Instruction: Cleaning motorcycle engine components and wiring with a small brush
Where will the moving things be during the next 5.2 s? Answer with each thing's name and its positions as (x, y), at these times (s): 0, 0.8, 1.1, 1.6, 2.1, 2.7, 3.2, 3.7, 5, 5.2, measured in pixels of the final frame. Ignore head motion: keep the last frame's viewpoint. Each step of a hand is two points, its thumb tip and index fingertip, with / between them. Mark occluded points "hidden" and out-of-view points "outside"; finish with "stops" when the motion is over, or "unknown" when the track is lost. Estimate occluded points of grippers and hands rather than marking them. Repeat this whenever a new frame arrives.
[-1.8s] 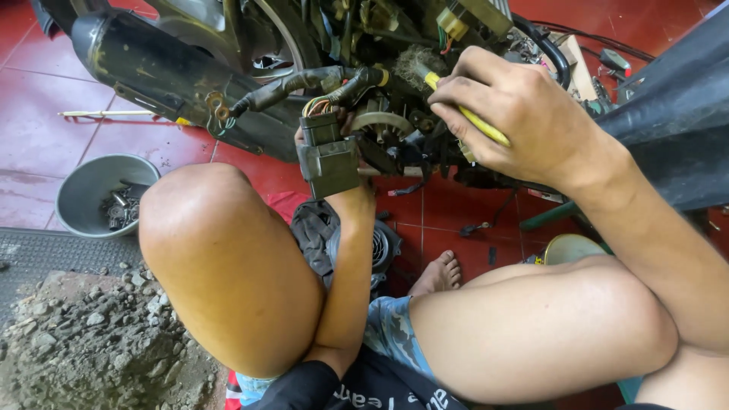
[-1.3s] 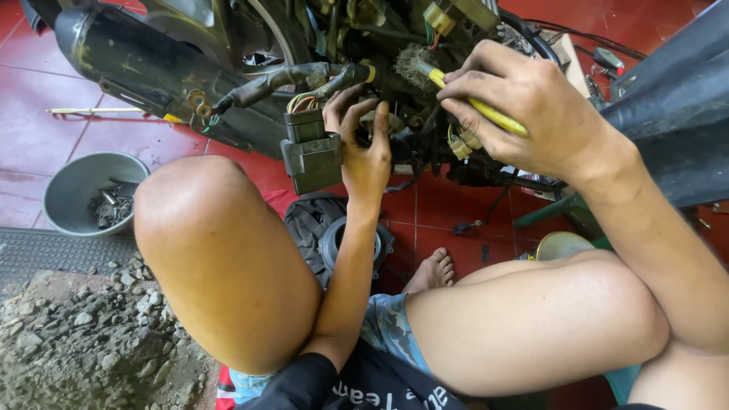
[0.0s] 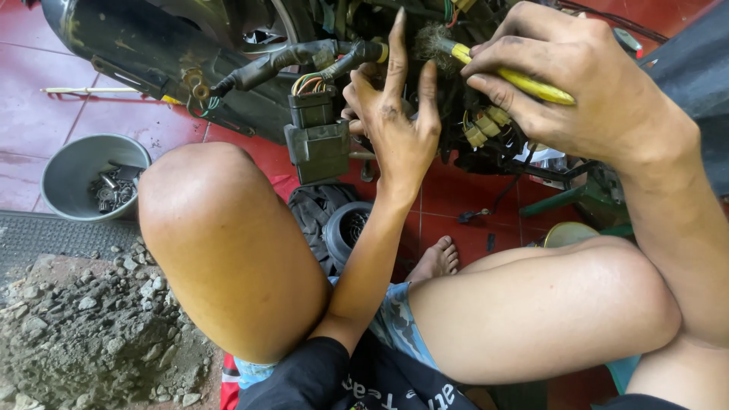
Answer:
small yellow-handled brush: (496, 71) (471, 90) (468, 119) (419, 106) (440, 103) (447, 73) (476, 73) (457, 60) (440, 71) (444, 74)
black control module on wiring harness: (317, 141) (317, 141) (317, 141) (317, 141) (325, 141) (338, 143) (331, 143) (324, 142) stops
left hand: (431, 71)/(402, 26) (390, 102)/(375, 68) (400, 102)/(373, 85) (394, 99)/(377, 89) (396, 88)/(402, 54) (407, 73)/(411, 50) (397, 80)/(406, 49) (394, 80)/(405, 49) (402, 89)/(398, 63) (404, 78)/(372, 72)
right hand: (485, 81)/(474, 66) (451, 104)/(415, 88) (454, 108)/(418, 93) (416, 77)/(413, 77) (434, 75)/(431, 75) (442, 43)/(439, 48) (430, 76)/(438, 46) (415, 68)/(411, 46) (426, 58)/(420, 54) (420, 50)/(421, 45)

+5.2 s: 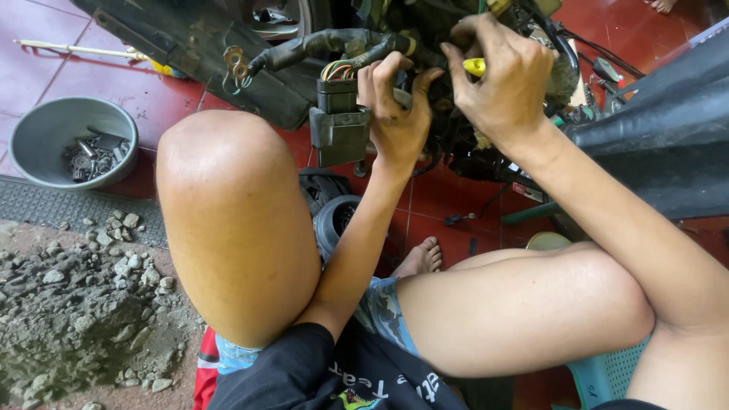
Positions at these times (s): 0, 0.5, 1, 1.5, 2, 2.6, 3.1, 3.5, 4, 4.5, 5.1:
small yellow-handled brush: (474, 66) (465, 92) (446, 85) (450, 75) (469, 68) (481, 72) (469, 74) (462, 68) (456, 69) (450, 70) (471, 58)
left hand: (431, 67)/(404, 55) (431, 67)/(405, 50) (422, 80)/(413, 56) (425, 81)/(412, 61) (421, 99)/(415, 82) (434, 88)/(423, 77) (429, 87)/(420, 76) (432, 77)/(432, 74) (419, 91)/(434, 77) (420, 99)/(435, 77) (461, 173)/(449, 183)
right hand: (452, 40)/(458, 34) (465, 68)/(444, 47) (461, 83)/(444, 47) (449, 79)/(435, 53) (446, 82)/(443, 53) (439, 100)/(445, 49) (449, 83)/(442, 54) (456, 77)/(440, 51) (458, 73)/(443, 49) (463, 66)/(447, 46) (453, 79)/(440, 43)

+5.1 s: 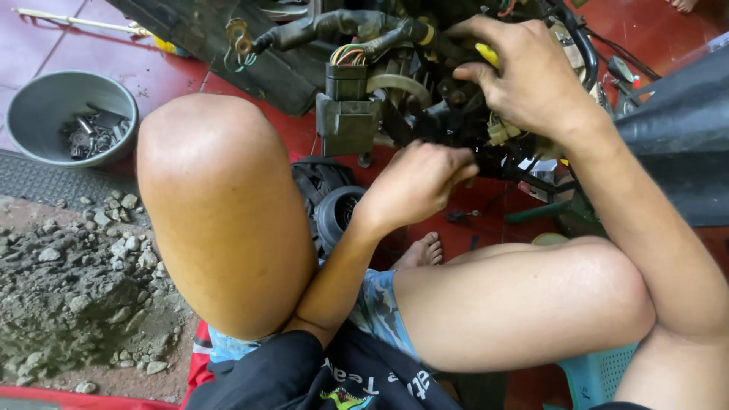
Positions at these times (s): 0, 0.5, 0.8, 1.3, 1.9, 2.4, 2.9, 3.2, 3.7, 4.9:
small yellow-handled brush: (485, 52) (482, 61) (574, 99) (568, 75) (510, 63) (542, 51) (518, 117) (474, 121) (461, 126) (529, 106)
left hand: (468, 172)/(455, 182) (471, 187)/(455, 170) (440, 108)/(418, 67) (447, 120)/(424, 64) (442, 116)/(422, 65) (428, 107)/(402, 59) (422, 105)/(395, 58) (409, 104)/(390, 61) (409, 97)/(394, 50) (440, 119)/(430, 98)
right hand: (466, 74)/(454, 35) (472, 69)/(466, 46) (551, 73)/(545, 61) (539, 109)/(545, 66) (505, 71)/(500, 57) (530, 62)/(534, 33) (509, 123)/(503, 104) (476, 131)/(466, 118) (461, 132)/(459, 126) (526, 112)/(522, 98)

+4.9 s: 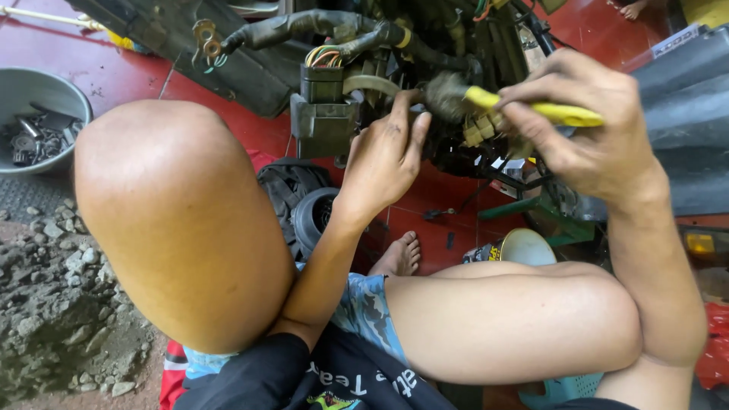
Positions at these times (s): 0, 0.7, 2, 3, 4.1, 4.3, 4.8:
small yellow-handled brush: (513, 107) (531, 96) (554, 116) (605, 88) (577, 90) (571, 94) (570, 95)
black sleeved cable: hidden hidden (449, 133) (446, 123) (449, 117) (448, 122) (443, 128)
left hand: (423, 120)/(413, 97) (435, 121)/(410, 97) (462, 139)/(446, 108) (461, 135)/(455, 110) (458, 142)/(440, 116) (462, 146)/(450, 130) (459, 145)/(458, 134)
right hand: (510, 113)/(506, 99) (525, 98)/(526, 85) (546, 116)/(544, 121) (589, 79)/(590, 73) (566, 84)/(572, 79) (564, 83)/(567, 88) (562, 83)/(566, 88)

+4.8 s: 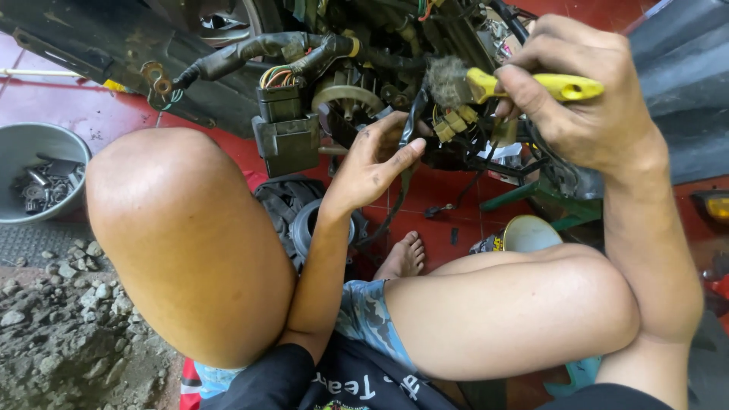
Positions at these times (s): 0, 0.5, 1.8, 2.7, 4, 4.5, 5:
small yellow-handled brush: (515, 85) (498, 66) (396, 54) (403, 40) (417, 13) (464, 59) (489, 70)
right hand: (505, 75)/(510, 80) (496, 62)/(482, 59) (383, 65)/(376, 53) (387, 43)/(394, 49) (380, 9)/outside (450, 55)/(451, 56) (468, 82)/(473, 67)

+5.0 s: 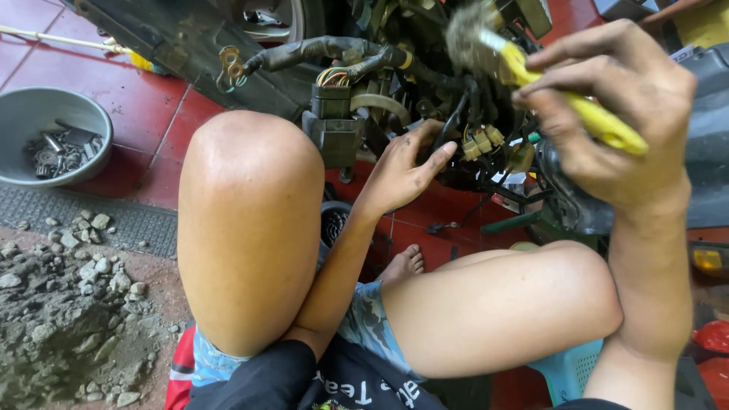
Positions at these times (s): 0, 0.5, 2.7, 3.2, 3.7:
small yellow-handled brush: (547, 87) (493, 63) outside outside (553, 1)
right hand: (524, 95)/(532, 82) (480, 64)/(485, 58) outside outside outside

